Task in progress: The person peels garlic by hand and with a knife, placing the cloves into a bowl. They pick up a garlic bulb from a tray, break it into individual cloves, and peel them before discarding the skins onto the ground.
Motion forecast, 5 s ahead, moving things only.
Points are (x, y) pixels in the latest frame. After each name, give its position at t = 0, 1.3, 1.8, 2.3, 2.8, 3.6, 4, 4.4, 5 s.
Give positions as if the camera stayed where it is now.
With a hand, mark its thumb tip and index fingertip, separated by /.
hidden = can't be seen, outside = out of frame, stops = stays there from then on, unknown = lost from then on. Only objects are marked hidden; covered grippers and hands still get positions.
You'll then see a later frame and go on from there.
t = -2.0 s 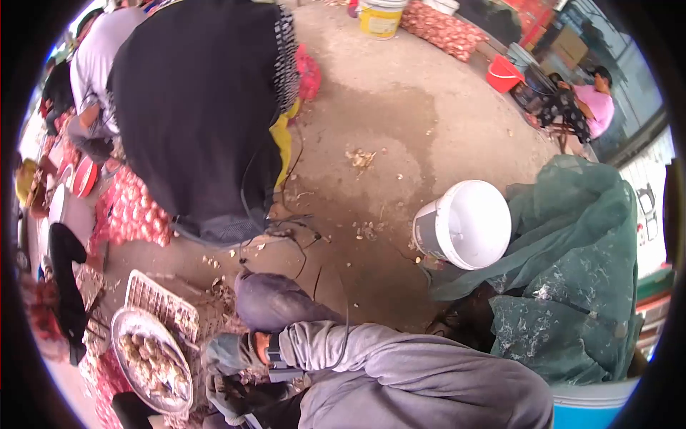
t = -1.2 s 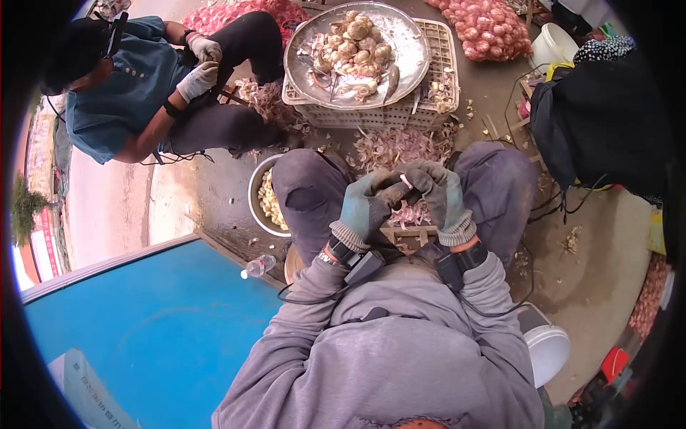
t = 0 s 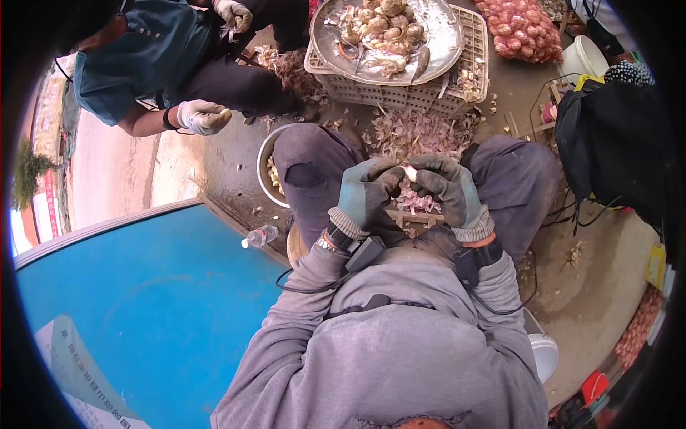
flat metal peeling knife: hidden hidden hidden hidden hidden (475, 34) (473, 38) (477, 38) (493, 42)
garlic clove: (411, 173) (440, 160) (391, 29) (390, 6) (406, 23) (440, 47) (441, 54) (447, 45) (447, 40)
left hand: (399, 172)/(401, 171) (448, 171)/(446, 148) (400, 35)/(404, 33) (396, 7)/(402, 9) (412, 28)/(415, 24) (442, 56)/(439, 44) (440, 64)/(439, 49) (450, 48)/(451, 43) (448, 41)/(450, 39)
right hand: (422, 175)/(412, 164) (459, 163)/(445, 154) (491, 86)/(486, 80) (452, 76)/(458, 69) (472, 65)/(472, 68) (462, 34)/(456, 30) (461, 36)/(456, 36) (474, 34)/(463, 36) (484, 41)/(475, 39)

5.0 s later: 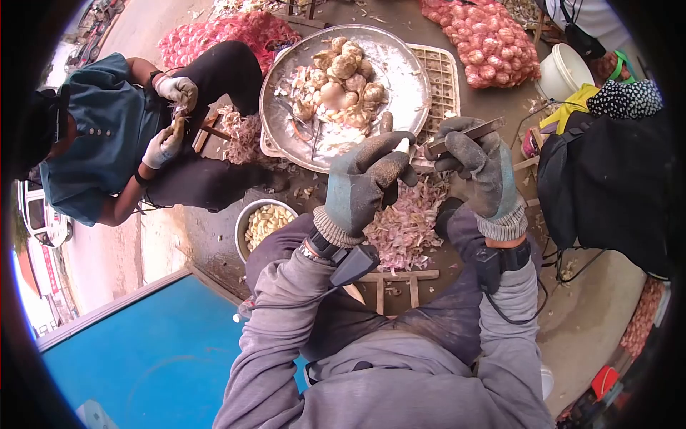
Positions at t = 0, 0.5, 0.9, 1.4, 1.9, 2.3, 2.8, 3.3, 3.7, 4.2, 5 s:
flat metal peeling knife: (463, 137) (467, 138) (466, 140) (468, 143) (464, 146) (467, 150) (411, 199) (387, 223) (378, 217) (421, 162) (472, 157)
garlic clove: (403, 147) (421, 154) (422, 157) (419, 157) (423, 164) (421, 161) (300, 146) hidden hidden hidden hidden
garlic clove: hidden hidden hidden hidden hidden hidden hidden hidden (215, 238) (367, 148) (416, 165)
pink-skinned garlic clove: hidden hidden hidden hidden hidden hidden hidden hidden (217, 248) (360, 172) (409, 185)
pink and white garlic clove piece: hidden hidden hidden hidden hidden hidden hidden hidden (221, 262) (355, 191) (404, 200)
left hand: (402, 155)/(408, 140) (418, 161)/(427, 147) (415, 154)/(423, 146) (420, 164)/(426, 154) (425, 171)/(428, 149) (410, 155)/(422, 152) (289, 153)/(309, 142) (227, 252)/(237, 245) (199, 243)/(218, 211) (354, 141)/(383, 137) (406, 138)/(441, 153)
right hand: (451, 142)/(440, 132) (455, 138)/(443, 128) (458, 138)/(442, 135) (461, 141)/(451, 134) (455, 145)/(442, 138) (457, 153)/(441, 145) (404, 225)/(404, 216) (385, 240)/(382, 234) (373, 236)/(373, 230) (407, 185)/(398, 174) (455, 165)/(446, 139)

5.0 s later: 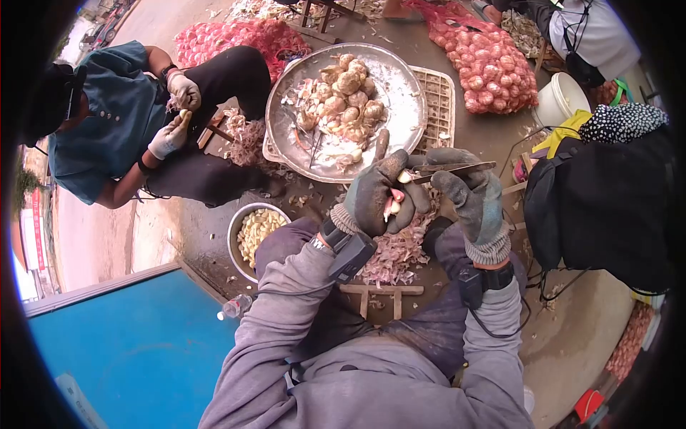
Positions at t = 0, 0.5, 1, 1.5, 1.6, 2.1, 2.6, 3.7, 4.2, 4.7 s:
flat metal peeling knife: (454, 172) (449, 170) (461, 169) (480, 167) (471, 174) (422, 187) (411, 208) (442, 198) (442, 197) (428, 190)
garlic clove: (404, 177) (404, 179) (418, 180) (412, 179) (401, 172) (238, 218) hidden hidden hidden hidden
pink-skinned garlic clove: (397, 195) (396, 199) (392, 202) (388, 205) (378, 200) hidden hidden (380, 214) (397, 205) (390, 211)
pink and white garlic clove piece: (391, 208) (389, 213) (391, 215) (381, 217) (371, 213) hidden hidden (361, 251) (385, 238) (378, 244)
left hand: (397, 152)/(429, 168) (401, 155)/(432, 159) (416, 178)/(429, 181) (405, 176)/(424, 167) (392, 169)/(410, 160) (230, 218)/(243, 210) (232, 262)/(245, 260) (374, 219)/(395, 197) (398, 204)/(413, 191) (389, 211)/(408, 202)
right hand: (438, 177)/(433, 155) (439, 168)/(424, 162) (453, 166)/(442, 157) (473, 164)/(460, 161) (455, 180)/(448, 175) (416, 202)/(419, 196) (407, 213)/(407, 206) (433, 207)/(422, 180) (437, 198)/(421, 189) (416, 194)/(408, 184)

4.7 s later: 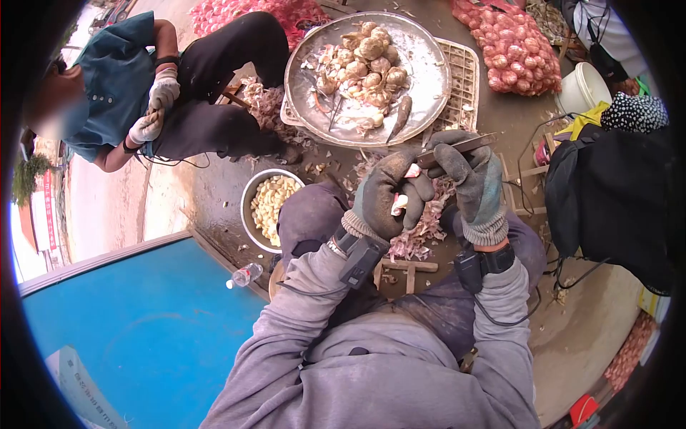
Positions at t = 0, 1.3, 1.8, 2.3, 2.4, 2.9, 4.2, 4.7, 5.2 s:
flat metal peeling knife: (454, 150) (476, 143) (475, 149) (468, 159) (481, 152) (473, 154) (483, 151) (472, 154) (468, 155)
pink-skinned garlic clove: (413, 171) (433, 159) (429, 165) (416, 155) (419, 158) (433, 169) (426, 161) (430, 169) (427, 168)
left hand: (412, 171)/(432, 163) (415, 161)/(417, 146) (435, 177)/(435, 155) (422, 158)/(426, 152) (425, 159)/(428, 154) (436, 177)/(440, 158) (429, 164)/(433, 158) (433, 175)/(436, 163) (428, 173)/(433, 163)
right hand: (441, 152)/(433, 143) (466, 140)/(458, 133) (467, 146)/(455, 139) (458, 159)/(449, 155) (468, 154)/(458, 148) (467, 154)/(452, 146) (475, 148)/(464, 146) (461, 156)/(451, 148) (454, 157)/(450, 150)

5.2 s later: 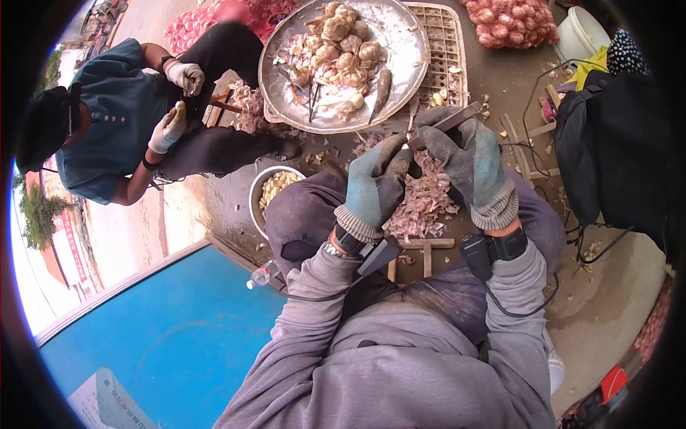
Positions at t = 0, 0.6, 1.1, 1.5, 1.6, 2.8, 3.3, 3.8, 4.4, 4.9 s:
flat metal peeling knife: (445, 125) (452, 124) (452, 126) (452, 126) (451, 126) (442, 131) (452, 123) (435, 140) (380, 192) (399, 242)
pink-skinned garlic clove: (405, 147) (411, 149) (409, 152) (405, 144) (406, 144) (404, 146) (408, 147) (357, 137) (352, 214) (397, 257)
left hand: (406, 152)/(412, 140) (408, 151)/(416, 142) (406, 156)/(412, 144) (413, 154)/(410, 136) (414, 154)/(411, 133) (405, 158)/(406, 134) (410, 153)/(411, 131) (345, 140)/(376, 122) (351, 228)/(365, 196) (355, 293)/(367, 253)
right hand: (427, 131)/(424, 123) (442, 125)/(425, 124) (445, 126)/(428, 123) (436, 130)/(428, 120) (432, 133)/(426, 123) (421, 141)/(420, 129) (442, 122)/(428, 121) (417, 159)/(419, 154) (364, 215)/(361, 211) (407, 249)/(391, 259)

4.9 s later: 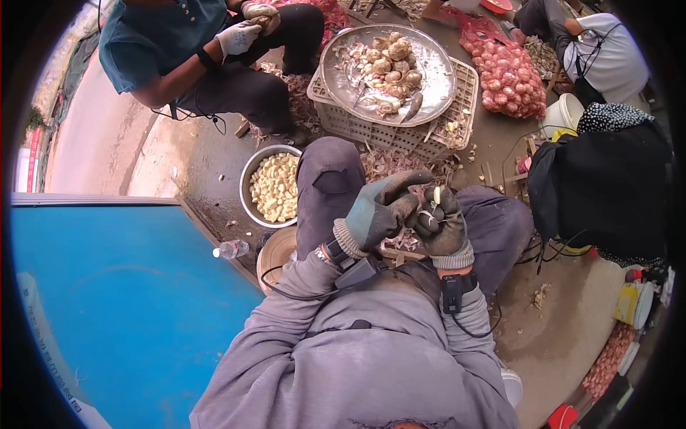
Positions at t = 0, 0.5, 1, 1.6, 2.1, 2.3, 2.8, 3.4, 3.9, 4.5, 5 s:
flat metal peeling knife: (442, 182) (416, 189) (400, 199) (403, 193) (406, 187) hidden hidden hidden hidden hidden (445, 206)
pink-skinned garlic clove: (437, 195) (405, 198) (368, 202) hidden hidden hidden hidden hidden hidden hidden hidden
pink and white garlic clove piece: hidden hidden hidden (255, 210) (315, 169) (363, 182) (394, 203) (416, 200) (440, 195) (411, 202) (426, 220)
left hand: (419, 201)/(425, 179) (391, 217)/(398, 196) (369, 210)/(371, 196) (239, 180)/(260, 183) (303, 158)/(324, 142) (366, 173)/(375, 151) (385, 190)/(399, 171) (409, 211)/(415, 186) (395, 209)/(410, 202) (415, 215)/(416, 195) (426, 240)/(430, 226)
right hand: (446, 189)/(431, 197) (401, 194)/(393, 203) (385, 208)/(383, 212) (403, 204)/(403, 210) (377, 195)/(378, 190) (373, 197)/(376, 187) (406, 199)/(406, 200) (448, 187)/(429, 202) (452, 194)/(443, 201) (430, 200)/(420, 204) (470, 177)/(441, 172)

